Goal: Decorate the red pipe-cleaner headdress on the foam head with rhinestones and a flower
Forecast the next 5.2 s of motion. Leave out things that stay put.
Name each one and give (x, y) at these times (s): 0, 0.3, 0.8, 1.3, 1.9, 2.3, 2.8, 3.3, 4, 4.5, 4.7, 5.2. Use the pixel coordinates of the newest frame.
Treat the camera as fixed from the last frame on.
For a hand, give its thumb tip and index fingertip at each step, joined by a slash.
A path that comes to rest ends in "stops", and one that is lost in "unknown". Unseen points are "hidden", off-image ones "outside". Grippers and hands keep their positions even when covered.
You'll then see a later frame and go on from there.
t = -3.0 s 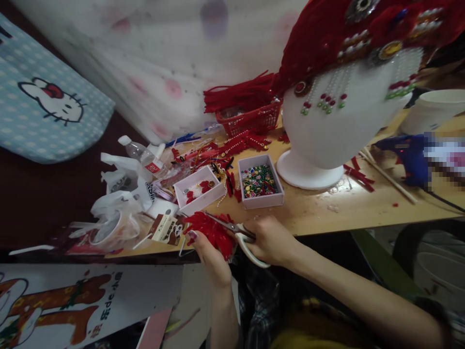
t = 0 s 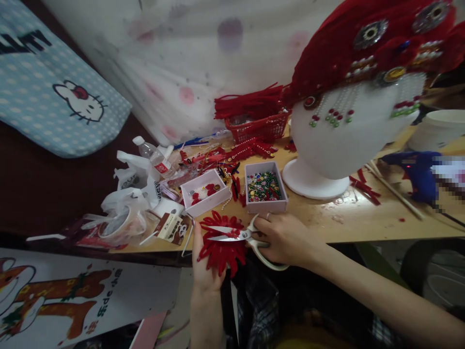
red pipe-cleaner flower: (222, 245) (210, 241) (194, 247) (198, 246) (213, 249) (215, 251) (205, 248) (210, 259) (211, 255) (182, 252) (182, 252) (238, 222)
white-handled scissors: (249, 237) (253, 231) (242, 235) (241, 235) (241, 240) (243, 238) (247, 227) (244, 238) (247, 234) (241, 239) (244, 249) (335, 215)
left hand: (197, 219)/(218, 205) (183, 226)/(205, 210) (153, 238)/(194, 216) (159, 238)/(179, 214) (176, 232)/(207, 213) (181, 227)/(210, 219) (179, 221)/(211, 221) (196, 217)/(226, 224) (199, 217)/(228, 234) (150, 234)/(188, 229) (148, 234)/(178, 222) unknown
right hand: (255, 237)/(258, 236) (244, 243)/(255, 247) (240, 222)/(240, 234) (238, 245)/(244, 241) (245, 250)/(247, 244) (246, 241)/(254, 243) (247, 231)/(252, 227) (254, 242)/(253, 238) (253, 234)/(262, 237) (240, 224)/(237, 242) (238, 237)/(237, 256) (359, 225)/(347, 224)

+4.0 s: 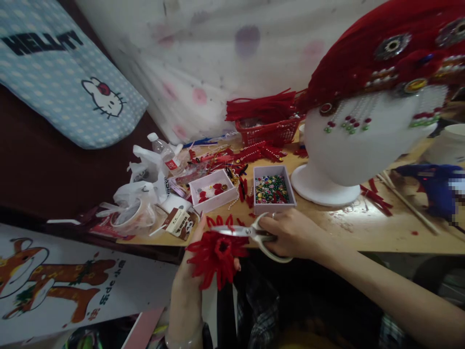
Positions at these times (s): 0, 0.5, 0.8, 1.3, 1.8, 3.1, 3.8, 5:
red pipe-cleaner flower: (219, 252) (191, 247) (191, 246) (249, 220) (340, 180) outside outside outside
white-handled scissors: (255, 235) (250, 238) (251, 248) (341, 224) hidden hidden (437, 206) (437, 206)
left hand: (209, 214)/(236, 233) (163, 226)/(197, 224) (162, 225)/(188, 217) unknown
right hand: (261, 235)/(270, 239) (249, 224)/(245, 241) (247, 236)/(244, 255) (370, 236)/(357, 234) (442, 212)/(389, 168) outside outside unknown

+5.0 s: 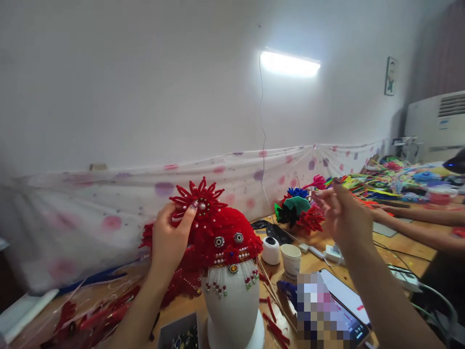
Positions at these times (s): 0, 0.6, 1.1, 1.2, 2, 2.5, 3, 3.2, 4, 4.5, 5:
red pipe-cleaner flower: (199, 206) (222, 211) (226, 220) (225, 223) (223, 223) (225, 225) stops
left hand: (193, 204)/(192, 209) (216, 207)/(214, 211) (216, 212)/(216, 219) (216, 213)/(215, 220) (213, 208)/(215, 219) (219, 218)/(218, 220) (221, 219)/(218, 221) stops

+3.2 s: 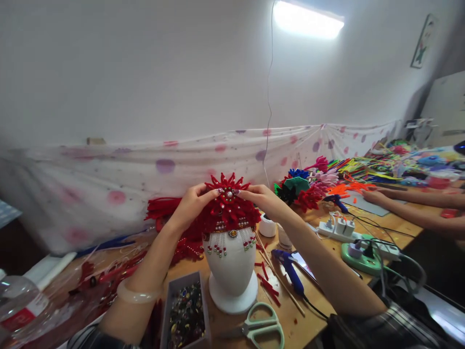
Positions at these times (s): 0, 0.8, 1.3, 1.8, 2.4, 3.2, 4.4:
left hand: (224, 190)/(221, 194) (223, 190)/(219, 194) (222, 190)/(217, 195) (221, 190)/(218, 195) (221, 187)/(218, 192) (195, 185)/(206, 182) (219, 195)/(229, 193)
right hand: (232, 192)/(234, 202) (248, 183)/(244, 186) (252, 180)/(245, 186) (310, 165)/(261, 206) (232, 188)/(231, 191) (238, 188)/(238, 185) (257, 194)/(261, 210)

